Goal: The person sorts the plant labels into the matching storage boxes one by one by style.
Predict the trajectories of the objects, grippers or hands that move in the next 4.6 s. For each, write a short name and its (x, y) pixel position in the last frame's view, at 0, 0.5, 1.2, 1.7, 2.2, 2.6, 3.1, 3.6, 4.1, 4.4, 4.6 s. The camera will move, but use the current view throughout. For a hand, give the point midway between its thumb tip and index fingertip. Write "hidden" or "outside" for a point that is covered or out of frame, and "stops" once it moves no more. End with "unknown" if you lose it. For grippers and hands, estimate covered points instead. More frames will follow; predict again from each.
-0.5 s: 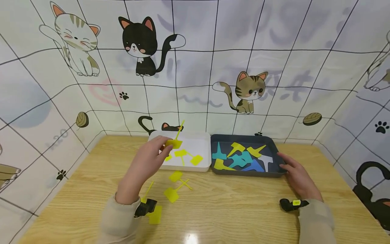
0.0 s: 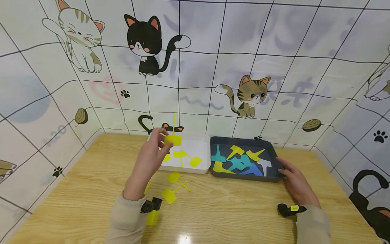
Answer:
yellow plant label with thin stem: (174, 139) (161, 142) (170, 161) (171, 162) (170, 155) (170, 153) (169, 153) (169, 153) (168, 161) stops
left hand: (172, 140) (163, 142) (172, 161) (175, 161) (175, 158) (176, 159) (175, 158) (176, 159) (167, 152) (168, 160) (172, 172)

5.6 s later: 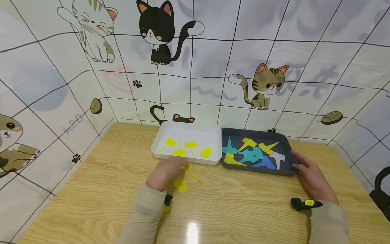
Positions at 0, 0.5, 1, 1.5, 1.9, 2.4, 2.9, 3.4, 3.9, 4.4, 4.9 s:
yellow plant label with thin stem: (186, 169) (186, 171) (184, 174) (182, 177) (179, 181) (182, 177) (184, 166) (181, 159) (175, 144) (171, 150) (173, 151)
left hand: (187, 170) (187, 171) (186, 174) (184, 176) (186, 176) (185, 169) (187, 161) (184, 153) (172, 142) (170, 149) (173, 153)

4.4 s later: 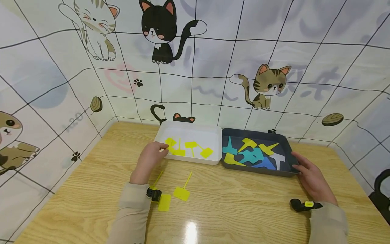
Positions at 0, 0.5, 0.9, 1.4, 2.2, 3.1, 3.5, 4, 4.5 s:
left hand: (170, 149) (173, 153) (175, 153) (175, 154) (175, 149) (157, 185) (157, 194) stops

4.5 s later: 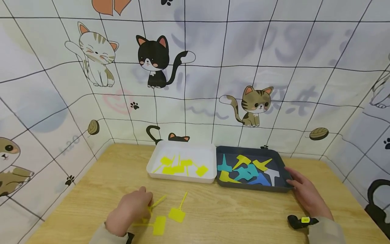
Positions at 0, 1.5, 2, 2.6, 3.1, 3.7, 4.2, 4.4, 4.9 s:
yellow plant label with thin stem: (149, 209) (170, 179) (180, 167) (186, 167) (187, 173) (191, 175) stops
left hand: (151, 213) (169, 176) (180, 166) (185, 165) (187, 172) (193, 174) (196, 175) stops

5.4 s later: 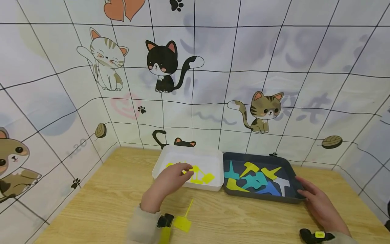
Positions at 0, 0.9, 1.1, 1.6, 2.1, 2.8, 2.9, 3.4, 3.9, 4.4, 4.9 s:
yellow plant label with thin stem: (183, 223) (183, 223) (183, 223) (182, 225) (181, 230) (206, 221) (207, 219) (208, 216) (208, 222) (207, 222) (211, 217)
left hand: (195, 173) (190, 195) (191, 197) (193, 199) (192, 202) (189, 209) (189, 209) (189, 209) (190, 209) (190, 211) (195, 204)

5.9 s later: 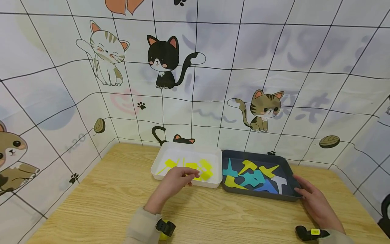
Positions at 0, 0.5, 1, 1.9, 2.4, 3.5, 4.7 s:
left hand: (199, 175) (204, 175) (215, 177) (221, 186) (219, 186) (200, 180) (158, 204)

